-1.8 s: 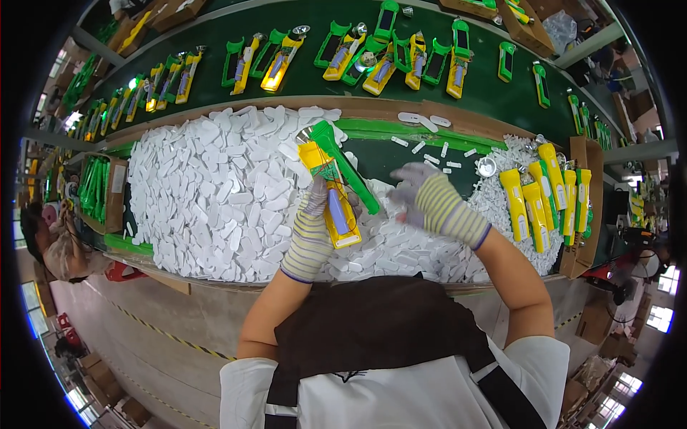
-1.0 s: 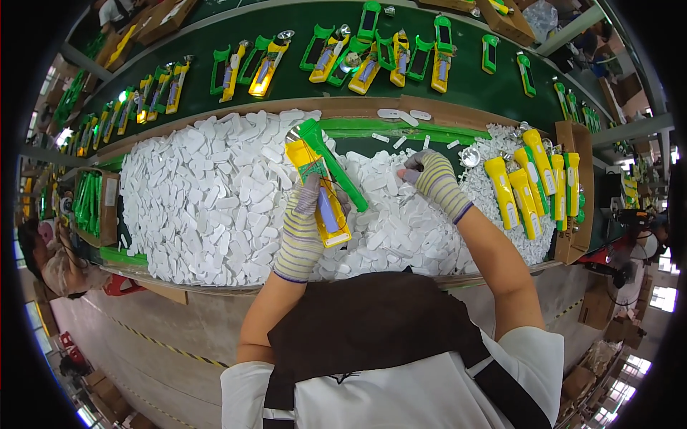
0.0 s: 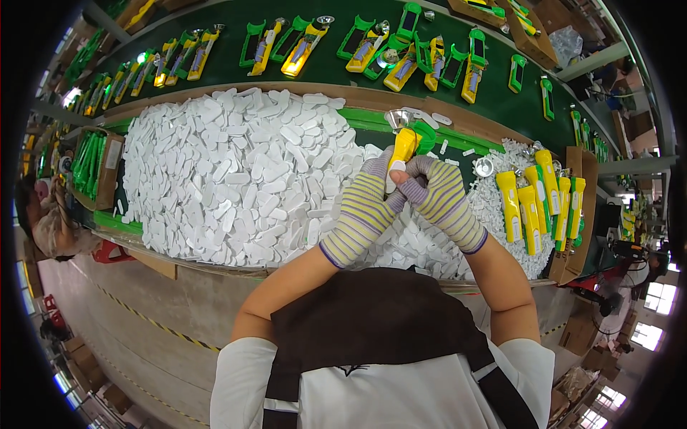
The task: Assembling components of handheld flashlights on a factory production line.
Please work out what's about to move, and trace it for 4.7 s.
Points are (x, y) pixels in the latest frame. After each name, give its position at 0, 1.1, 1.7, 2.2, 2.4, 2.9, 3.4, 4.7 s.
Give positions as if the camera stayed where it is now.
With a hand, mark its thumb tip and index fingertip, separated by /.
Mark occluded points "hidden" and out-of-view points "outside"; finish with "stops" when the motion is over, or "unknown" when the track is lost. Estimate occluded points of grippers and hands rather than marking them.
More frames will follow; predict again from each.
yellow and green flashlight: (399, 172) (407, 173) (445, 181) (434, 173) (439, 172) (384, 9) (373, 18) (395, 34)
yellow and green flashlight: (471, 82) (471, 82) (471, 82) (471, 82) (471, 82) (471, 82) (498, 44) (359, 202)
white oval plastic cover: (395, 175) (389, 164) (438, 168) (409, 167) (413, 170) hidden hidden hidden
left hand: (405, 187)/(392, 156) (422, 183)/(414, 163) (426, 178)/(438, 174) (438, 193)/(431, 150) (439, 195)/(432, 151) (386, 17)/outside (376, 37)/(375, 21) (355, 212)/(367, 201)
right hand: (395, 178)/(405, 181) (434, 194)/(431, 176) (472, 192)/(467, 189) (437, 176)/(439, 172) (434, 175)/(447, 163) (476, 95)/(501, 98) (482, 100)/(493, 96) (350, 256)/(357, 233)

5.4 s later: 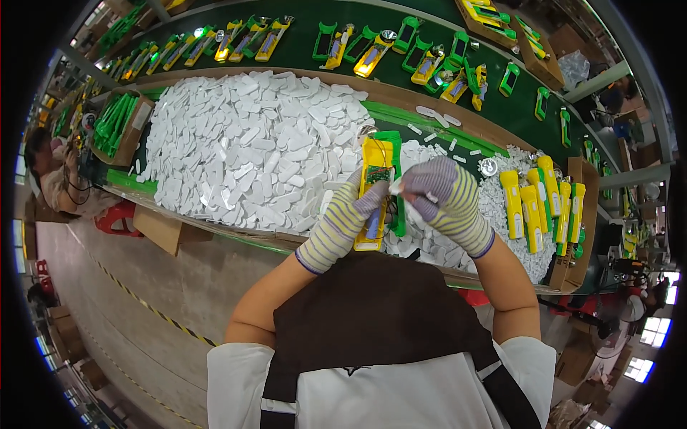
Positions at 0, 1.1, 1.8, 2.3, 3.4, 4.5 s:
yellow and green flashlight: (377, 191) (404, 161) (402, 154) (420, 175) (442, 151) (445, 124)
white oval plastic cover: (397, 188) hidden hidden (400, 166) (435, 154) (421, 135)
left hand: (385, 184)/(386, 178) (392, 147)/(407, 162) (386, 145)/(403, 147) (379, 152)/(411, 160) (423, 158)/(437, 161) (447, 152)/(436, 112)
right hand: (405, 195)/(406, 187) (423, 195)/(433, 175) (406, 199)/(419, 172) (418, 214)/(424, 188) (449, 175)/(446, 170) (442, 137)/(450, 137)

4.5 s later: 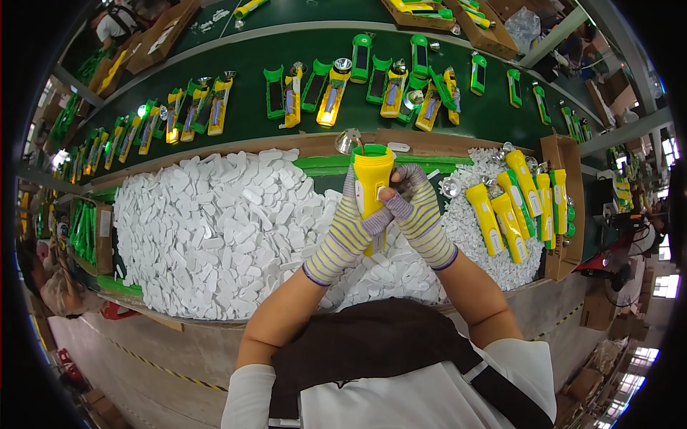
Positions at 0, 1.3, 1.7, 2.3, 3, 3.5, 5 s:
yellow and green flashlight: (374, 196) (260, 46) (263, 65) stops
yellow and green flashlight: (450, 94) (472, 103) (405, 119) (293, 237) (333, 232) (342, 233) (353, 204)
white oval plastic cover: hidden hidden hidden hidden (333, 240) (356, 224) (344, 223)
left hand: (391, 206)/(370, 158) (269, 53)/(256, 38) (357, 105)/(366, 100) (262, 234)/(295, 218) (331, 224)/(340, 218) (349, 235)/(351, 220) (363, 230)/(350, 197)
right hand: (381, 193)/(394, 182) (459, 102)/(467, 100) (406, 133)/(404, 87) (330, 249)/(330, 246) (352, 251)/(335, 248) (359, 228)/(363, 225) (343, 219)/(349, 163)

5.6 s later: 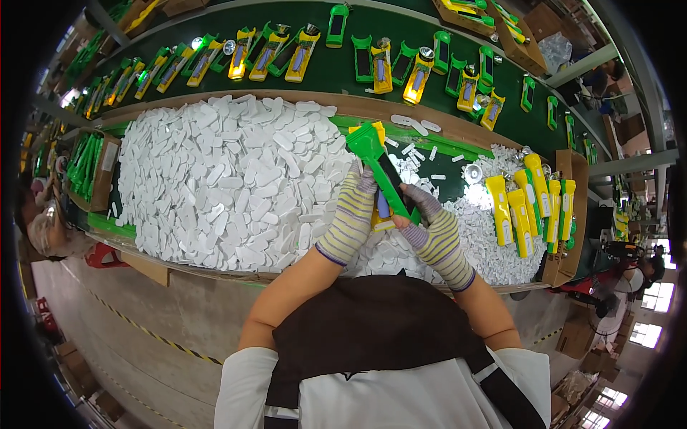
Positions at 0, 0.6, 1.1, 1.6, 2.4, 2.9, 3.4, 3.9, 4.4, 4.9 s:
yellow and green flashlight: (379, 175) (420, 195) (416, 191) (427, 182) (468, 95) (420, 36) (427, 42) stops
yellow and green flashlight: (493, 110) (493, 110) (493, 110) (493, 110) (493, 110) (508, 125) (462, 154) (389, 233) (328, 199) (349, 195)
white oval plastic cover: (395, 183) (405, 183) (412, 176) (401, 178) (449, 91) hidden hidden hidden hidden hidden
left hand: (368, 170)/(377, 161) (436, 203)/(428, 182) (397, 182)/(417, 179) (430, 196)/(421, 158) (469, 103)/(459, 81) (419, 52)/(418, 36) (454, 140)/(470, 139) (382, 218)/(410, 220) (299, 188)/(334, 193) (359, 198)/(355, 181)
right hand: (397, 221)/(404, 188) (469, 160)/(445, 142) (441, 203)/(437, 201) (432, 183)/(428, 181) (488, 107)/(487, 106) (497, 122)/(507, 119) (471, 154)/(480, 113) (388, 170)/(391, 147) (368, 172)/(364, 155) (371, 185)/(356, 181)

